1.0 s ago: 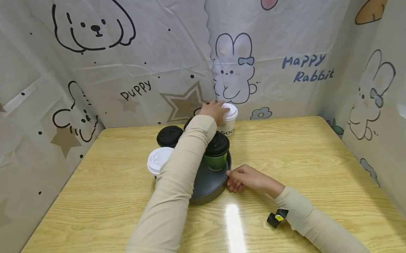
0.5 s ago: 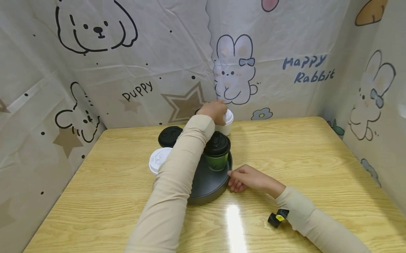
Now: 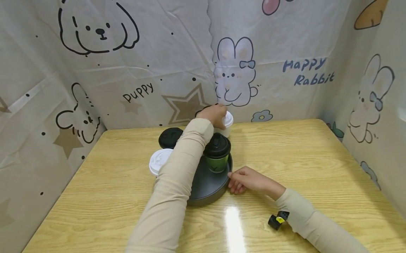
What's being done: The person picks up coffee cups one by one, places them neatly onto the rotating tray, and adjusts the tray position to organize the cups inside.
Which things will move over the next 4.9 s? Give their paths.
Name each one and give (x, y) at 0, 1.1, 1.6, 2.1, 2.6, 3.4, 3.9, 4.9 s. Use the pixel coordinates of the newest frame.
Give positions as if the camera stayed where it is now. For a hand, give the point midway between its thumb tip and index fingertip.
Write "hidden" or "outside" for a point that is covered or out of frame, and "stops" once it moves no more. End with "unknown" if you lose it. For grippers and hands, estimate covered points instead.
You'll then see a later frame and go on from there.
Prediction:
white paper coffee cup with white lid and black lettering: (225, 125) (224, 125) (226, 122) (228, 110) (221, 97) (195, 114) (192, 135) (201, 177)
left hand: (221, 122) (223, 119) (226, 114) (229, 102) (219, 90) (192, 105) (188, 128) (203, 171)

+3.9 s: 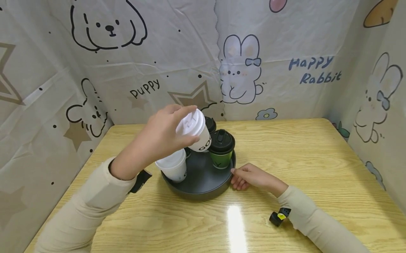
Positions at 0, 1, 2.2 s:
white paper coffee cup with white lid and black lettering: (197, 131) (205, 172) hidden
left hand: (194, 123) (208, 166) unknown

